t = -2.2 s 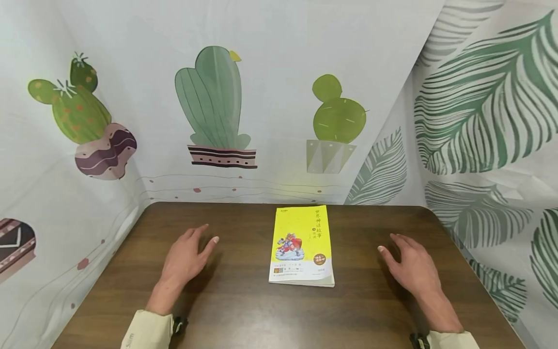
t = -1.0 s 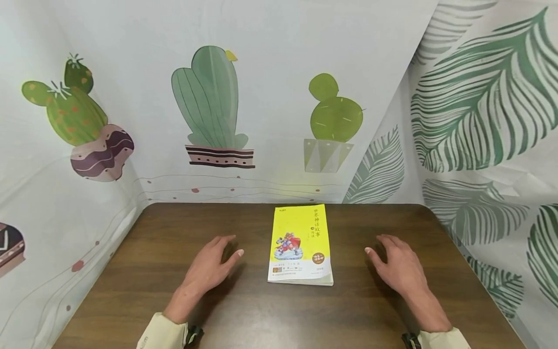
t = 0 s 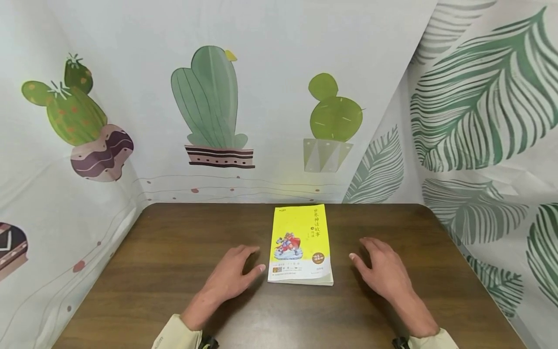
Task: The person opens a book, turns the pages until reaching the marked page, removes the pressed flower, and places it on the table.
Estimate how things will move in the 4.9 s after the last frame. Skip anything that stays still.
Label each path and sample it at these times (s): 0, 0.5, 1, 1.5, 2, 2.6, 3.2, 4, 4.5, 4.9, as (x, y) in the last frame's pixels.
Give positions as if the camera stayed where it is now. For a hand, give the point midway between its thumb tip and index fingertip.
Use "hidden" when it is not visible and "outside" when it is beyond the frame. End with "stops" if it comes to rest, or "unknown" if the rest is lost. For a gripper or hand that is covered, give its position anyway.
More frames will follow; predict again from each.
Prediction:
yellow paperback book: (300, 243) (300, 243) (300, 243) (301, 243) (300, 242) (299, 243) (286, 242) (276, 244) stops
left hand: (262, 258) (273, 266) (275, 269) (276, 272) (277, 272) (277, 266) (240, 237) (237, 236) (249, 253) (249, 258)
right hand: (360, 248) (346, 254) (336, 259) (334, 262) (318, 263) (292, 273) (277, 276) (287, 281) (309, 271) (312, 277)

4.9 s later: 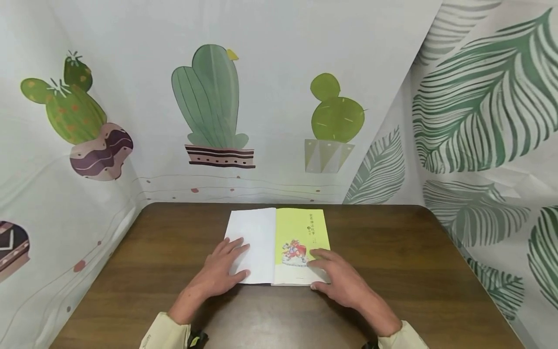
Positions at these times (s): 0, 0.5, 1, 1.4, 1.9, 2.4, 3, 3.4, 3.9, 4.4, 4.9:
left hand: (249, 259) (249, 261) (249, 262) (249, 261) (249, 256) (234, 235) (234, 239) (243, 254) (244, 259) stops
right hand: (313, 278) (321, 280) (331, 265) (327, 254) (294, 263) (278, 262) (276, 270) (285, 271) (298, 282) (310, 280) (331, 266)

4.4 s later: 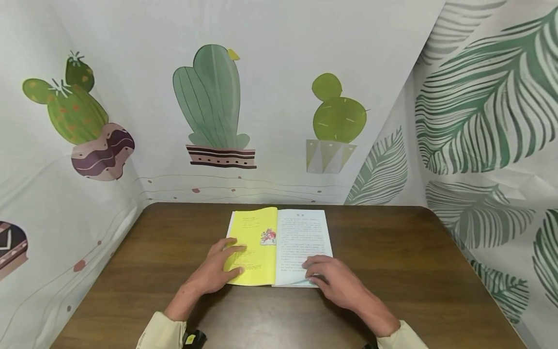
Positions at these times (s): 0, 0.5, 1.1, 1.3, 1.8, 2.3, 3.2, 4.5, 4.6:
left hand: (245, 260) (245, 259) (245, 260) (246, 260) (243, 259) (227, 232) (246, 259) (246, 259) unknown
right hand: (311, 282) (332, 268) (315, 261) (300, 262) (281, 260) (267, 266) (276, 275) (334, 270) (335, 267)

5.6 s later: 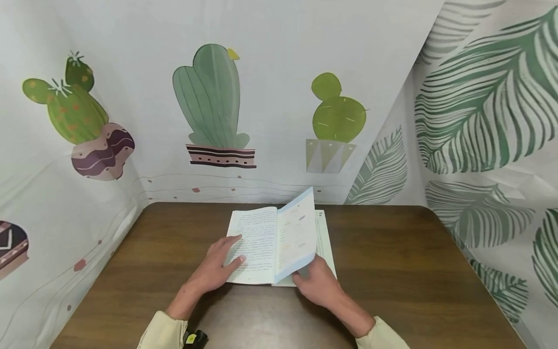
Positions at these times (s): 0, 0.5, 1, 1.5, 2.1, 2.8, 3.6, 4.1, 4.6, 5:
left hand: (243, 248) (222, 229) (242, 253) (244, 256) (243, 257) (244, 256) (226, 230) (242, 255) stops
right hand: (293, 260) (276, 265) (278, 272) (284, 282) (302, 281) (315, 256) (271, 264) (274, 268) (287, 281) (311, 282)

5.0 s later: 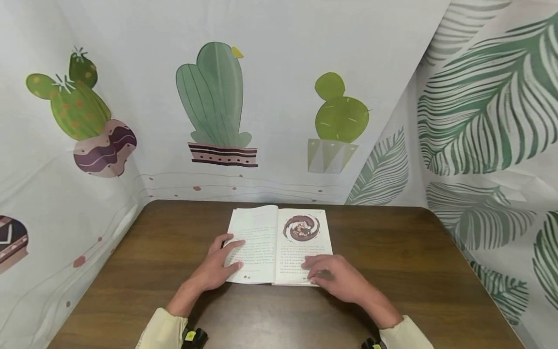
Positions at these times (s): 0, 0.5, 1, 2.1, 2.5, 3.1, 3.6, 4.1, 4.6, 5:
left hand: (243, 254) (244, 254) (243, 249) (239, 249) (240, 250) (240, 251) (240, 251) (239, 245) (236, 239) (242, 253)
right hand: (312, 282) (335, 262) (283, 266) (290, 284) (296, 285) (331, 269) (326, 265) (281, 260) (270, 266) (279, 274)

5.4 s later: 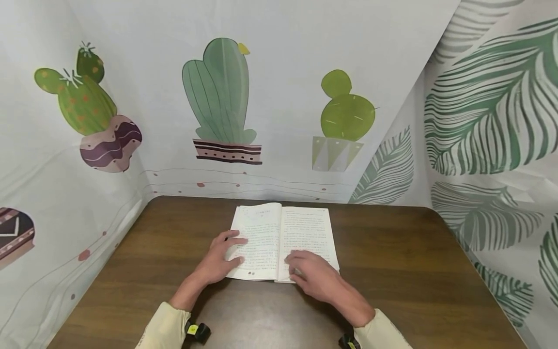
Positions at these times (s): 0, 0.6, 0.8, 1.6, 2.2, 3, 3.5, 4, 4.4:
left hand: (246, 250) (246, 252) (246, 252) (246, 246) (231, 227) (245, 251) stops
right hand: (293, 278) (323, 273) (335, 266) (293, 253) (274, 258) (278, 264) (283, 273) (294, 279) (302, 278)

